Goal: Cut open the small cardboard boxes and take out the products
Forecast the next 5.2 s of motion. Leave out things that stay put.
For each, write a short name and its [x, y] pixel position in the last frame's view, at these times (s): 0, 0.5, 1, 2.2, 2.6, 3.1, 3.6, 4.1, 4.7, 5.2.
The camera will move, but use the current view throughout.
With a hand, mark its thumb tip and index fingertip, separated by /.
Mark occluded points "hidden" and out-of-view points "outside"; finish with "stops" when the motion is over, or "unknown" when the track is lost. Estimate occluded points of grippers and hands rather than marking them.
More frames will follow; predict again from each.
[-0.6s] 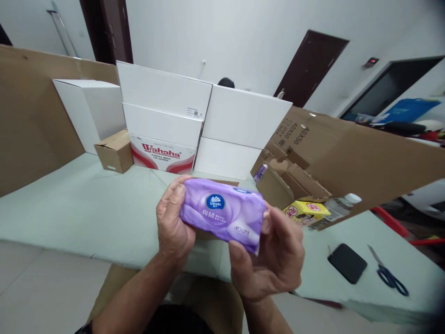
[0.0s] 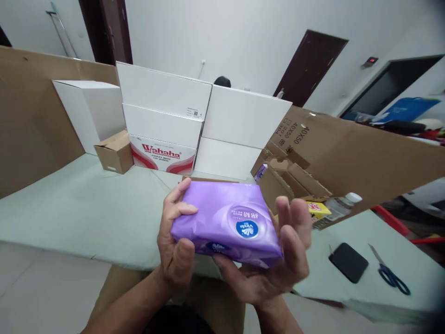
purple tissue pack: [226, 223] [226, 213] [180, 188] [186, 197] [215, 202] [232, 210] [239, 211] [238, 209] [230, 209] [210, 184]
small open cardboard box: [216, 180] [216, 180] [216, 180] [223, 201] [225, 181] stops
left hand: [184, 239]/[197, 213] [197, 216]/[191, 178] [173, 200]/[154, 164] [178, 207]/[160, 176] [207, 216]/[184, 176] [212, 229]/[203, 184] [216, 231]/[209, 183] [216, 227]/[209, 183] [208, 224]/[200, 181] [193, 197]/[182, 163]
right hand: [223, 247]/[285, 225] [218, 238]/[245, 214] [234, 231]/[237, 201] [243, 214]/[234, 212] [223, 232]/[242, 198] [238, 234]/[254, 216] [251, 234]/[263, 217] [258, 235]/[259, 218] [254, 239]/[259, 221] [256, 231]/[259, 220]

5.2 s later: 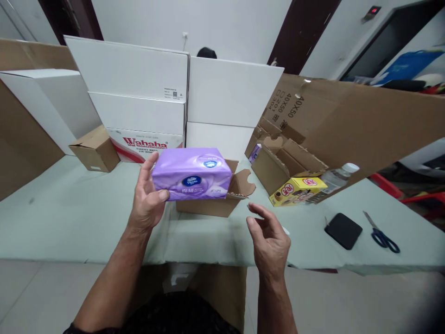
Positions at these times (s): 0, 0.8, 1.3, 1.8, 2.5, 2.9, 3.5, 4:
purple tissue pack: [191, 173] [227, 170] [162, 174] [142, 180] [184, 201] [193, 204] [196, 208] [211, 213]
small open cardboard box: [212, 197] [212, 197] [214, 188] [267, 204] [355, 236] [340, 223] [298, 181] [278, 159]
yellow product carton: [298, 191] [298, 191] [298, 191] [298, 191] [298, 191] [298, 191] [266, 161] [251, 147]
left hand: [171, 191]/[158, 154] [211, 183]/[194, 137] [163, 185]/[148, 154] [145, 191]/[135, 158] [187, 212]/[175, 176] [197, 212]/[184, 180] [197, 211]/[185, 183] [209, 215]/[196, 186]
right hand: [249, 215]/[251, 204] [253, 193]/[268, 168] [236, 206]/[232, 197] [304, 236]/[304, 254] [374, 268]/[371, 270] [354, 251]/[351, 254] [304, 196]/[304, 192] [277, 182]/[291, 167]

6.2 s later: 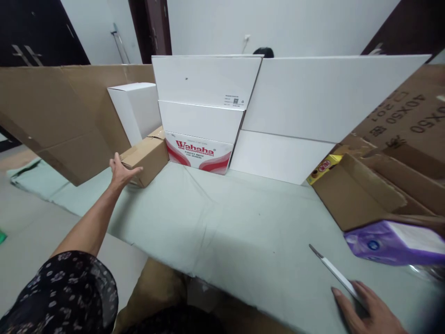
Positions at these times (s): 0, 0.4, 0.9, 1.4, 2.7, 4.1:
small taped cardboard box: [145, 160] [155, 189] [239, 229] [242, 230] [231, 227] [241, 235]
white utility knife: hidden [336, 275] [332, 271] hidden [241, 215] hidden
left hand: [142, 168]/[115, 153] [143, 200]/[125, 171] [209, 240]/[207, 190] [215, 224]/[211, 189] [213, 223]/[217, 194] [225, 243]/[235, 205]

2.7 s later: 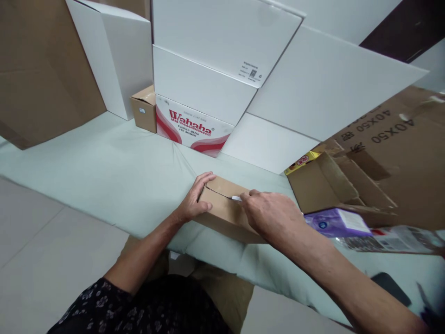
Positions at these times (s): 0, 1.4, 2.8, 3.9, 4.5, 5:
small taped cardboard box: [229, 211] [237, 217] [243, 217] [243, 216] [242, 223] [247, 225]
white utility knife: [237, 199] hidden hidden hidden [304, 238] [304, 238]
left hand: [213, 206]/[216, 177] [222, 225]/[233, 189] [223, 225]/[231, 191] [212, 213]/[207, 197] [195, 218]/[200, 220] [218, 217]/[223, 213]

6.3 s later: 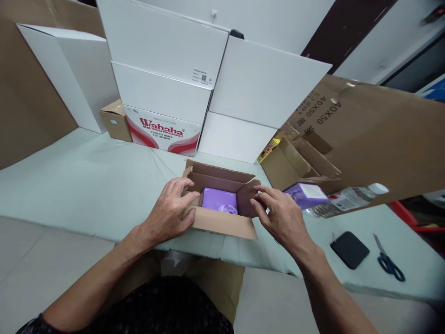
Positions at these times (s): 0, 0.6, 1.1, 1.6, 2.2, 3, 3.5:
purple tissue pack: [220, 201] [220, 201] [220, 201] [216, 200] [214, 200] [210, 199] [210, 199]
right hand: [252, 198]/[251, 202] [252, 203]/[254, 205] [243, 199]/[242, 206] [233, 203]/[235, 201] [226, 206]/[226, 199] [225, 198]/[222, 196] [222, 205]/[223, 196]

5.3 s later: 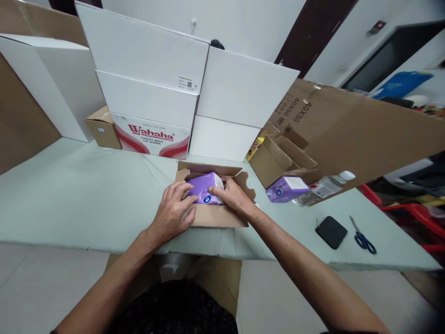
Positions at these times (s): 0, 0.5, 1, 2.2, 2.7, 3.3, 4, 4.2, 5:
small taped cardboard box: [212, 198] [211, 204] [203, 204] [203, 204] [216, 199] [220, 197] [232, 193] [277, 194] [340, 224]
purple tissue pack: hidden [223, 180] [231, 186] [187, 168] [204, 173] [206, 170] [191, 163] [188, 163] [218, 197]
left hand: [191, 205]/[199, 200] [188, 200]/[193, 188] [188, 198]/[188, 184] [171, 172]/[170, 159] [190, 175]/[178, 161] [194, 174]/[181, 160] [175, 169]/[169, 151] [173, 170]/[170, 151] [209, 200]/[197, 186]

